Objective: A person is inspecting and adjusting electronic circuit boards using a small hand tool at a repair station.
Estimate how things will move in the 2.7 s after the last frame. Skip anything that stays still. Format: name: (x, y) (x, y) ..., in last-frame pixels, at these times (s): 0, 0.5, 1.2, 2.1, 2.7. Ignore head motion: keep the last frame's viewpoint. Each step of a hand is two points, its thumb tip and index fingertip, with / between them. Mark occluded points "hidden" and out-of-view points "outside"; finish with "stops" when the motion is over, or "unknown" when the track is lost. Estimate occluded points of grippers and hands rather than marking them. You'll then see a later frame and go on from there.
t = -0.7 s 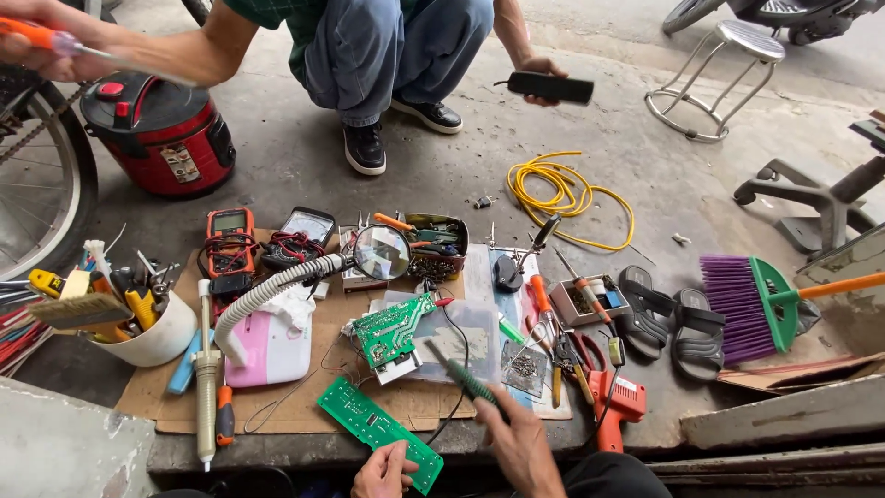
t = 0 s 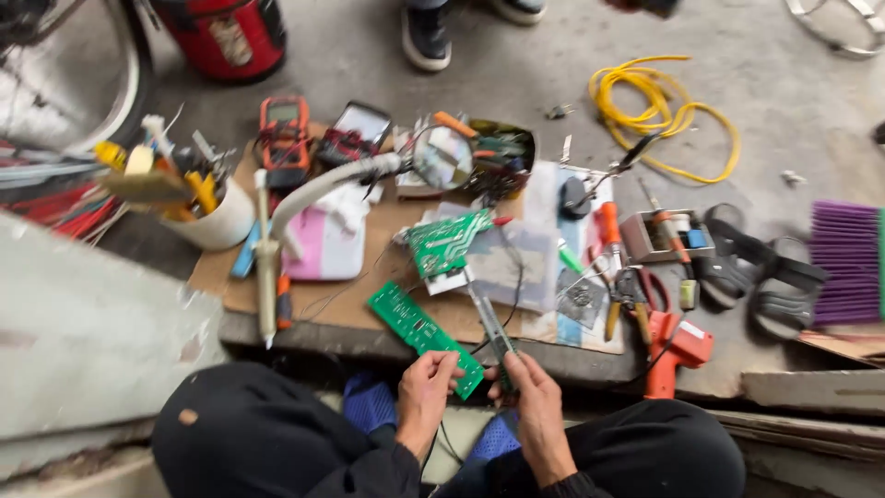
green utility knife: (494, 332) (498, 333) (478, 302) (493, 298) (582, 297)
left hand: (454, 356)/(458, 365) (441, 295)/(432, 298) (430, 290)/(434, 291) (459, 303)/(457, 311) (489, 356)/(489, 342)
right hand: (507, 359)/(497, 365) (508, 353)/(502, 357) (491, 325)/(483, 326) (502, 323)/(495, 322) (588, 308)/(584, 315)

